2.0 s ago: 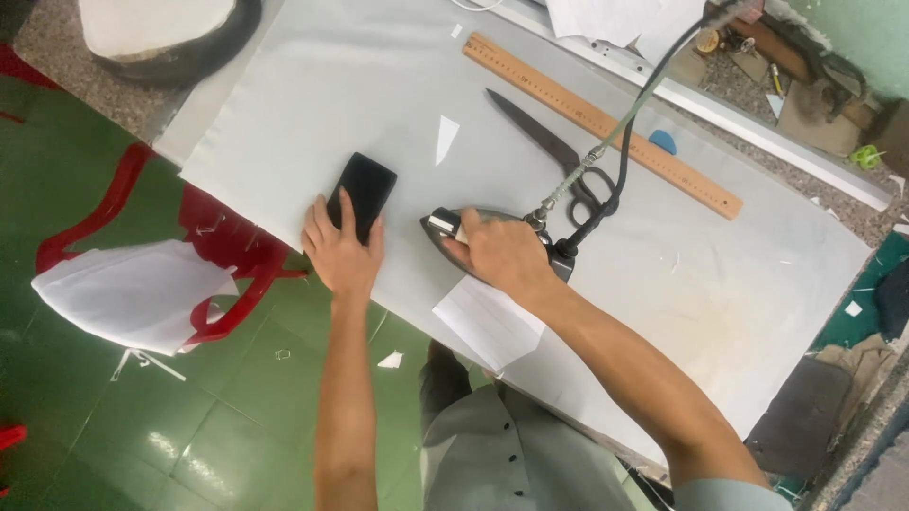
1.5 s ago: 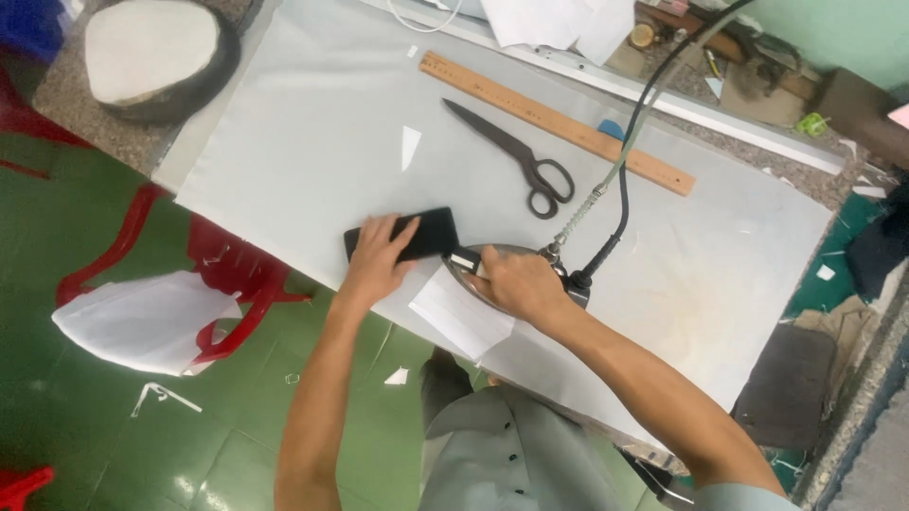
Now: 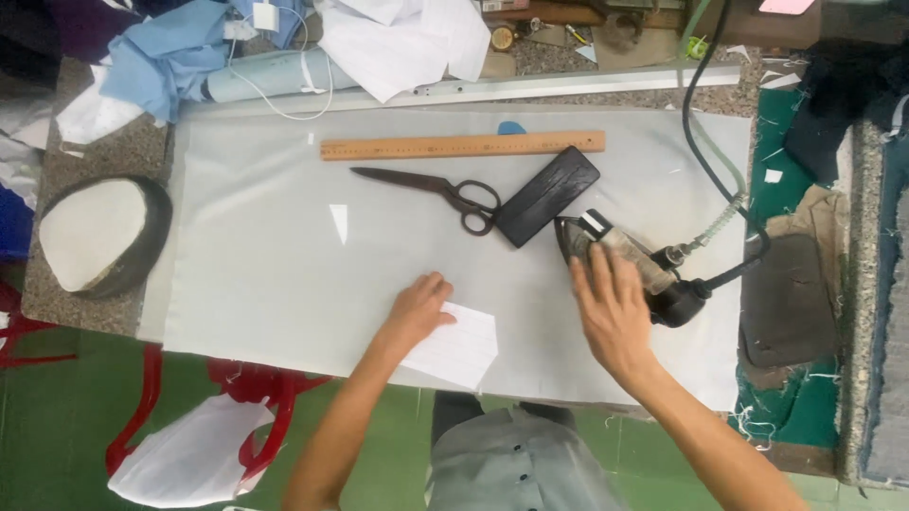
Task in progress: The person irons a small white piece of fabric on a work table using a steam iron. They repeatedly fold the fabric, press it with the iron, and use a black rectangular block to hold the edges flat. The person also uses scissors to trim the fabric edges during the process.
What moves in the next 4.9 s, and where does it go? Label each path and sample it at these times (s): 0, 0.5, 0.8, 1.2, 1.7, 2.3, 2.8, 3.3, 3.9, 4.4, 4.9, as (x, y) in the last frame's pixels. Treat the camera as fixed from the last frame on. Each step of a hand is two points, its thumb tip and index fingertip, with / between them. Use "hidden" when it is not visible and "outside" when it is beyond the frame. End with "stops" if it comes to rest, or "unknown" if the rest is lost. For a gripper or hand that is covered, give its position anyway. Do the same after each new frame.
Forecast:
large dark scissors: (438, 187) (438, 195) (442, 226) (450, 326) (412, 409) (401, 397) (397, 391) (396, 390) (393, 386) (385, 381) (485, 373)
white fabric pocket piece: (452, 345) (398, 282) (388, 293) stops
left hand: (453, 318)/(448, 295) (387, 291)/(393, 289) (375, 307)/(380, 310) (361, 332)/(347, 302) (348, 330)/(327, 287) (360, 327)/(351, 290) (361, 327)/(353, 290) (354, 324)/(351, 291) (354, 324)/(352, 291) (354, 324)/(348, 290) (351, 324)/(348, 308)
right hand: (588, 293)/(575, 260) (462, 232)/(448, 192) (438, 271)/(465, 248) (451, 376)/(461, 355) (402, 463)/(435, 440) (382, 452)/(420, 435) (375, 446)/(413, 430) (377, 443)/(413, 431) (372, 437)/(408, 429) (368, 428)/(397, 425) (474, 430)/(491, 404)

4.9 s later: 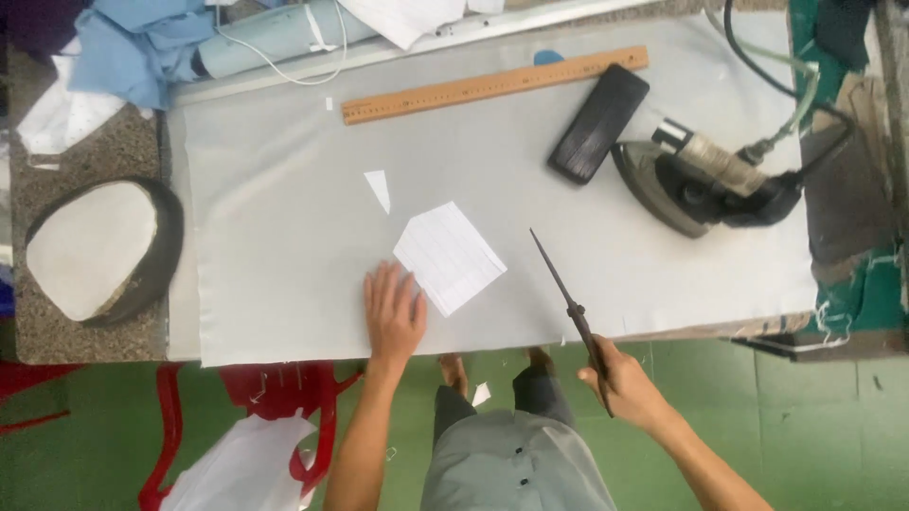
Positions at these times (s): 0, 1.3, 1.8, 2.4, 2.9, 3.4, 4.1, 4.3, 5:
steam iron: (703, 179) (703, 179) (703, 179) (689, 204) (681, 234) (675, 225) (551, 265) (500, 292) (475, 284)
black rectangular block: (598, 124) (598, 124) (598, 124) (598, 124) (595, 119) (486, 197) (383, 240) (377, 234) (321, 338)
large dark scissors: (575, 314) (411, 128) stops
white fabric pocket piece: (449, 257) (205, 265) (515, 190) (524, 275) stops
left hand: (419, 292)/(413, 275) (217, 276)/(196, 261) (521, 251)/(524, 231) (533, 358)/(528, 319) (623, 158)/(584, 115) (492, 229)/(483, 189) (392, 268)/(374, 236) (388, 262)/(366, 228) (322, 335)/(304, 328)
right hand: (581, 373)/(582, 347) (364, 328)/(350, 294) (575, 295)/(571, 285) (670, 178)/(692, 169) (664, 215)/(682, 201) (698, 288)/(698, 217) (511, 280)/(525, 255) (458, 314)/(469, 284) (451, 336)/(454, 304)

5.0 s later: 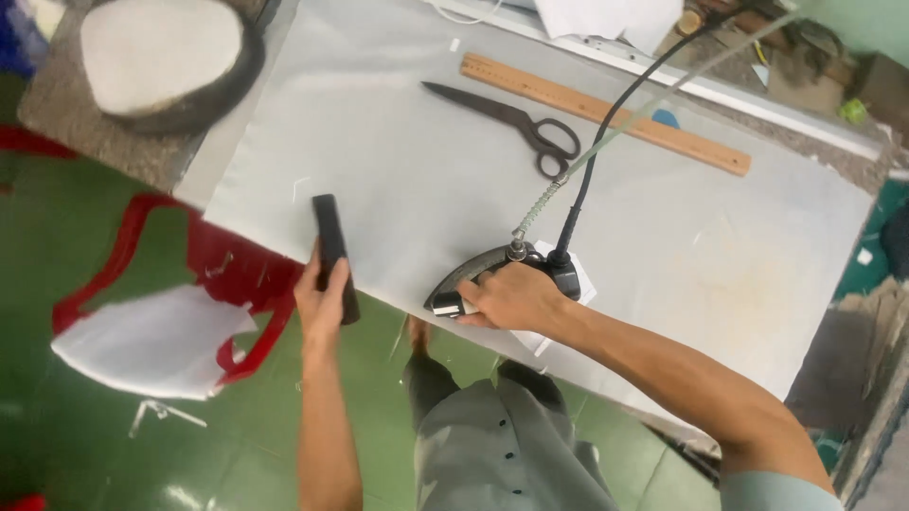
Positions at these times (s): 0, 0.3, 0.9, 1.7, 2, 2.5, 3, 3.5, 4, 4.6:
steam iron: (504, 287) (527, 273) (664, 245) (718, 280) (721, 279) (721, 279) (721, 279) (717, 285) (701, 312) (700, 309)
black rectangular block: (335, 260) (386, 352) (498, 281) (538, 160) (529, 161) stops
left hand: (346, 259)/(327, 242) (400, 354)/(373, 333) (521, 299)/(518, 265) (551, 188)/(565, 148) (570, 270)/(582, 245) (564, 275)/(562, 268) (571, 333)/(583, 299) stops
right hand: (464, 322)/(479, 295) (500, 320)/(503, 291) (627, 267)/(639, 240) (724, 320)/(751, 281) (626, 307)/(636, 295) (591, 303)/(598, 294) (591, 310)/(588, 301) (704, 261)/(733, 249) (684, 290)/(706, 269) (769, 306)/(775, 295)

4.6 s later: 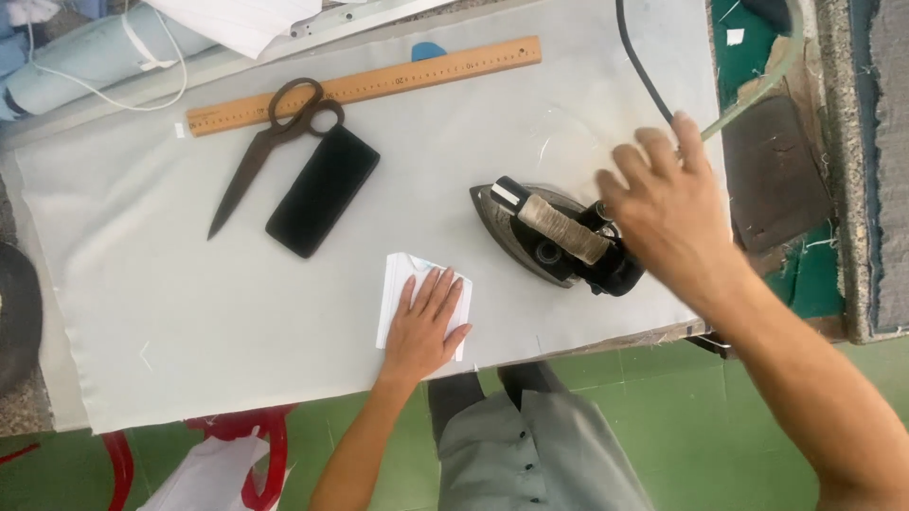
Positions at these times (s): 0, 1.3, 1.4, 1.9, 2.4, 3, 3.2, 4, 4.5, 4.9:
steam iron: (554, 237) (569, 289) (569, 289) (564, 290) (562, 290) (554, 284) (550, 282) (540, 278) (539, 278) (528, 273)
left hand: (470, 324)/(464, 283) (476, 321)/(468, 275) (477, 321)/(468, 275) (477, 319)/(468, 274) (470, 318)/(462, 273) (465, 317)/(456, 271) (462, 315)/(452, 270) (462, 313)/(446, 265) (447, 307)/(430, 259) (446, 304)/(429, 256)
right hand: (616, 192)/(613, 178) (532, 308)/(547, 272) (531, 310)/(543, 274) (525, 311)/(537, 276) (522, 308)/(530, 274) (514, 302)/(523, 269) (510, 300)/(518, 267) (501, 294)/(510, 262) (500, 295)/(509, 263) (486, 289)/(498, 256)

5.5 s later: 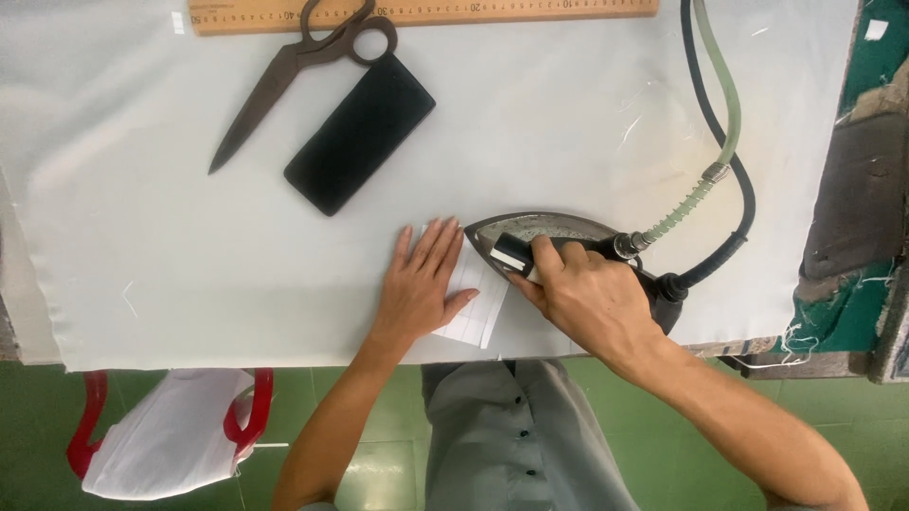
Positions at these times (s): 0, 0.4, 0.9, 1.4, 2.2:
black rectangular block: (359, 135) (362, 128) (338, 170) (335, 212) (336, 180)
left hand: (481, 289)/(465, 233) (393, 166)/(360, 118) (360, 196)/(324, 161) (374, 231)/(323, 201) (372, 194)/(331, 154)
right hand: (522, 276)/(542, 241) (504, 267)/(528, 236) (559, 323)/(559, 274) (502, 278)/(520, 233) (510, 273)/(537, 259)

